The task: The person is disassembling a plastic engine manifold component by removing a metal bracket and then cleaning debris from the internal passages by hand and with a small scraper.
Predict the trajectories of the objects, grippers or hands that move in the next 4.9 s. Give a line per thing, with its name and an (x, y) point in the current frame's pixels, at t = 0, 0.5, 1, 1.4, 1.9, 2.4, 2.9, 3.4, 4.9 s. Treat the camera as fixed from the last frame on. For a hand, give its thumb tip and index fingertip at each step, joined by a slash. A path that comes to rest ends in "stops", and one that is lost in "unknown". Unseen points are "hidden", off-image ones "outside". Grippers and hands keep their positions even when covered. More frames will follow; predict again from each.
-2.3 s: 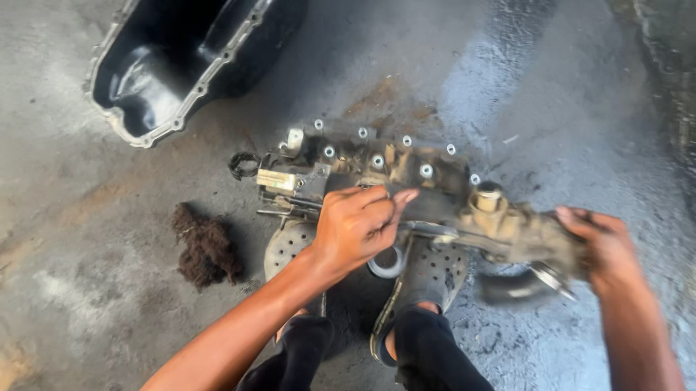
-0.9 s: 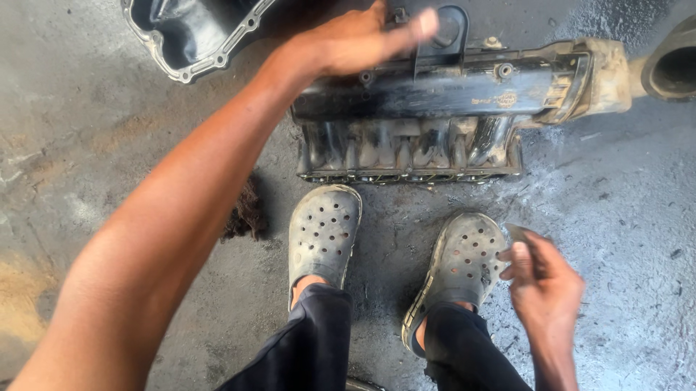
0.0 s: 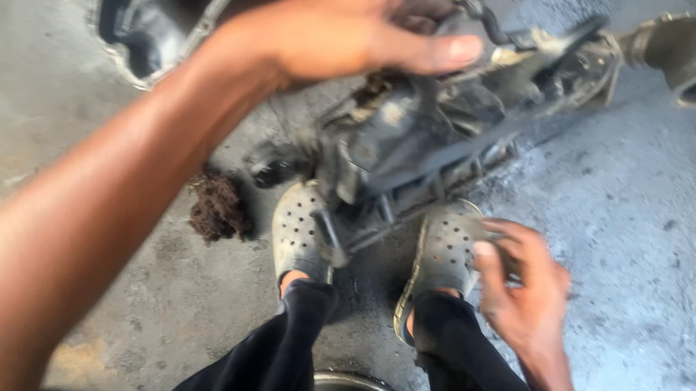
black plastic intake manifold: (457, 125) (455, 139) (456, 143) (456, 141) (463, 138) (457, 143) (456, 148) (452, 152) (441, 151)
small flat metal scraper: (487, 235) hidden hidden hidden hidden hidden (481, 215) (499, 216) (475, 214)
left hand: (456, 66)/(438, 21) (456, 102)/(469, 37) (469, 113)/(469, 34) (454, 93)/(455, 62) (468, 108)/(477, 53) (436, 113)/(433, 77) (426, 126)/(427, 64) (434, 137)/(432, 58) (426, 130)/(425, 52)
right hand: (483, 244)/(492, 222) (422, 221)/(417, 205) (431, 220)/(427, 206) (446, 253)/(422, 215) (442, 246)/(426, 216) (443, 259)/(411, 211) (490, 231)/(493, 214) (465, 236)/(450, 216) (441, 232)/(426, 212)

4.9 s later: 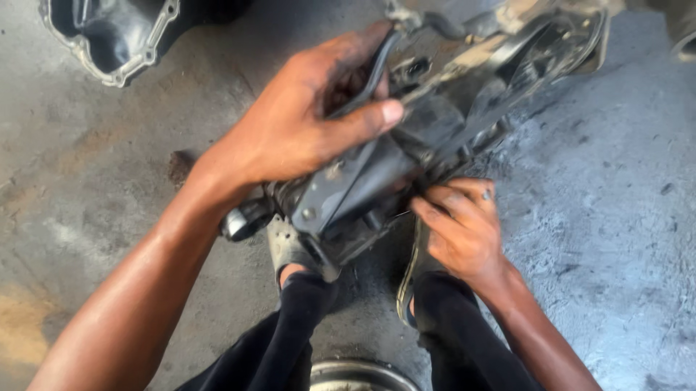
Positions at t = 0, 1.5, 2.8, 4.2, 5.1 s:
small flat metal scraper: (473, 195) (467, 194) (508, 170) (469, 177) (483, 187)
left hand: (409, 119)/(402, 23) (396, 120)/(392, 28) (412, 128)/(390, 90) (406, 140)/(397, 58) (395, 147)/(394, 51)
right hand: (438, 217)/(421, 198) (460, 204)/(440, 192) (460, 199)/(445, 173) (456, 222)/(432, 193) (447, 225)/(432, 191)

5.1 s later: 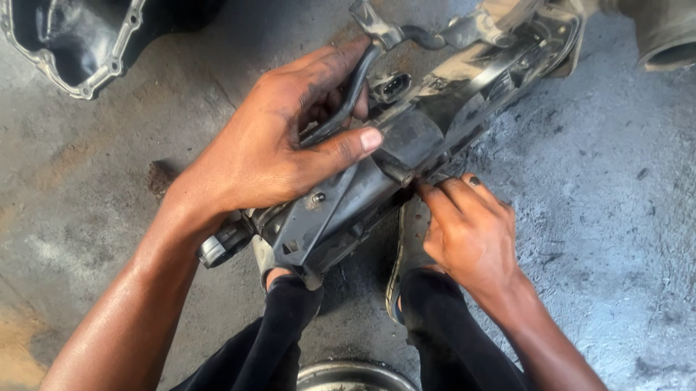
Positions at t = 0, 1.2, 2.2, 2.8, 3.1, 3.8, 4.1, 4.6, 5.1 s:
black plastic intake manifold: (419, 139) (419, 126) (419, 115) (421, 106) (428, 112) stops
small flat metal scraper: (471, 180) hidden (466, 173) (459, 167) (414, 188) (426, 194) (420, 189) (412, 206) (407, 214)
left hand: (379, 150)/(374, 46) (335, 136)/(330, 48) (342, 144)/(307, 65) (345, 146)/(308, 123) (344, 156)/(322, 149) (351, 158)/(320, 157) (354, 158)/(321, 159) (354, 156)/(326, 150) (351, 160)/(320, 159)
right hand: (436, 220)/(420, 186) (418, 199)/(415, 193) (431, 191)/(426, 183) (453, 172)/(450, 166) (425, 195)/(425, 187) (424, 190)/(429, 183) (421, 189)/(420, 185) (413, 189)/(404, 206) (405, 205)/(398, 205)

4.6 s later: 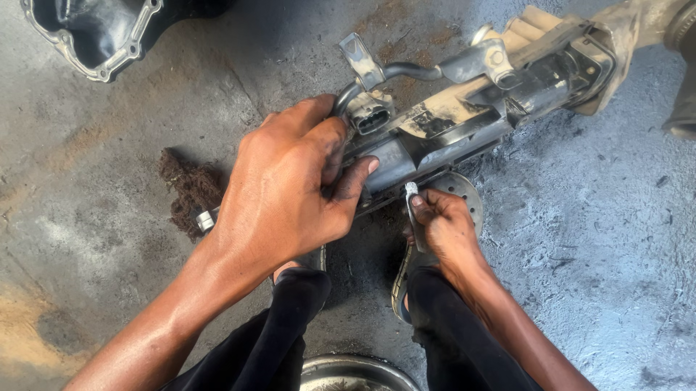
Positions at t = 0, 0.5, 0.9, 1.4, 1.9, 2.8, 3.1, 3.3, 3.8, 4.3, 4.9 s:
black plastic intake manifold: (444, 130) (444, 131) (435, 131) (445, 132) (458, 126) (447, 147) (447, 153) (450, 147) (445, 152) (450, 152) (462, 143)
left hand: (364, 172)/(337, 165) (361, 176)/(330, 174) (357, 171)/(328, 170) (375, 178)/(350, 162) (390, 172)/(370, 139) (420, 156)/(381, 132) (419, 143)/(372, 141) (412, 139)/(363, 154) (417, 135)/(367, 144) (432, 142)/(388, 121) (431, 151)/(395, 129)
right hand: (417, 198)/(408, 214) (409, 213)/(402, 214) (423, 214)/(426, 219) (410, 213)/(413, 209) (400, 225)/(402, 219) (387, 225)/(390, 233) (393, 226)/(395, 228) (399, 229)/(402, 228) (389, 252)/(399, 248) (381, 243)/(390, 240) (402, 244)/(411, 258)

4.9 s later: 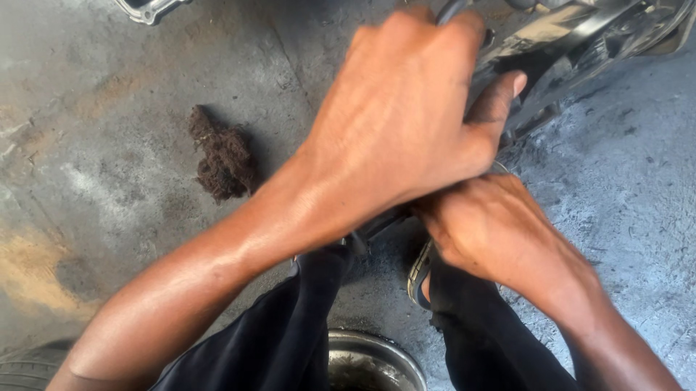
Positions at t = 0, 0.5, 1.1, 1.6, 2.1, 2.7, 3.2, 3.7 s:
black plastic intake manifold: (538, 76) (510, 89) (537, 76) (554, 65) (558, 63) (556, 74) (542, 88) hidden
left hand: (501, 84)/(459, 62) (473, 62)/(449, 19) (489, 81)/(484, 51) (505, 83)/(504, 54) (495, 90)/(506, 61) (503, 73)/(503, 37) (510, 68)/(497, 26) unknown
right hand: (436, 213)/(443, 229) (427, 232)/(426, 233) (427, 213)/(431, 222) (444, 216)/(447, 229) (437, 212)/(440, 224) (437, 211)/(436, 221) (420, 204)/(423, 204) (429, 189)/(434, 208)

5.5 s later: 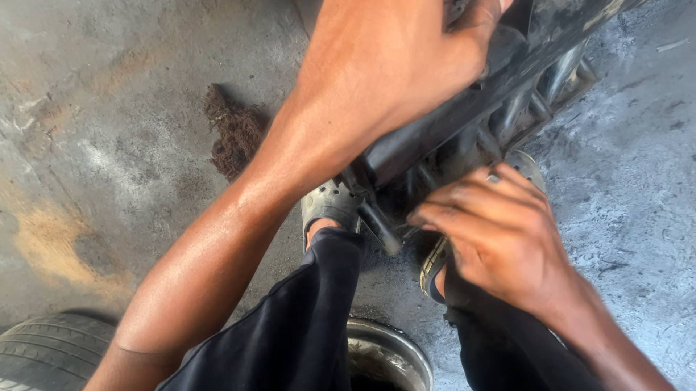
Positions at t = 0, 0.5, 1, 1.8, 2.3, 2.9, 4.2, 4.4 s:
black plastic intake manifold: hidden hidden hidden (591, 167) (619, 48) (611, 45) outside outside
small flat metal scraper: (492, 179) (452, 192) (532, 223) (605, 174) (644, 148) (642, 147) (647, 133) (629, 140)
right hand: (435, 219)/(420, 218) (408, 223)/(389, 232) (508, 206)/(492, 205) outside/(662, 100) outside/(677, 105) (670, 109)/(653, 109) outside/(626, 84) (682, 113)/(609, 97)

